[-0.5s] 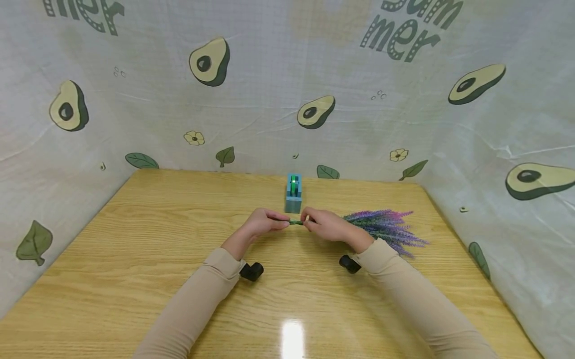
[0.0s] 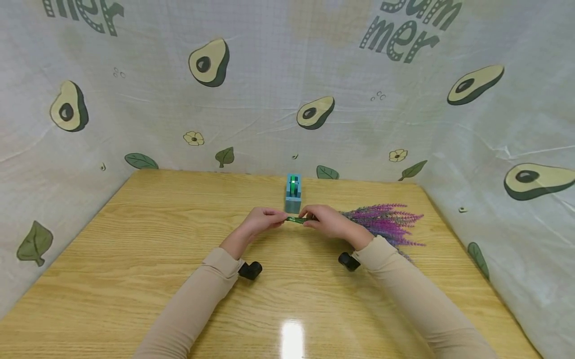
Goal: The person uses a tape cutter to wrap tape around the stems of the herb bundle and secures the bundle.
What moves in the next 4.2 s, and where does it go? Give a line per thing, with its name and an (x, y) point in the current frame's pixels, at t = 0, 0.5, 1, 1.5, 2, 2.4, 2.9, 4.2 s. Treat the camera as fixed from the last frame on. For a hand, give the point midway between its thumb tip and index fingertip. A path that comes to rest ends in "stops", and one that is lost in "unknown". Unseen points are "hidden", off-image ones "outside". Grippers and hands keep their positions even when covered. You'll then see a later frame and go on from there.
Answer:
purple lavender herb bundle: (364, 221) (363, 217) (363, 216) (362, 213) (360, 211) (360, 207) (360, 210) (357, 212)
left hand: (288, 217) (289, 220) (289, 213) (287, 217) (288, 215) (290, 209) (289, 209) (291, 202)
right hand: (303, 223) (304, 222) (304, 219) (304, 218) (305, 214) stops

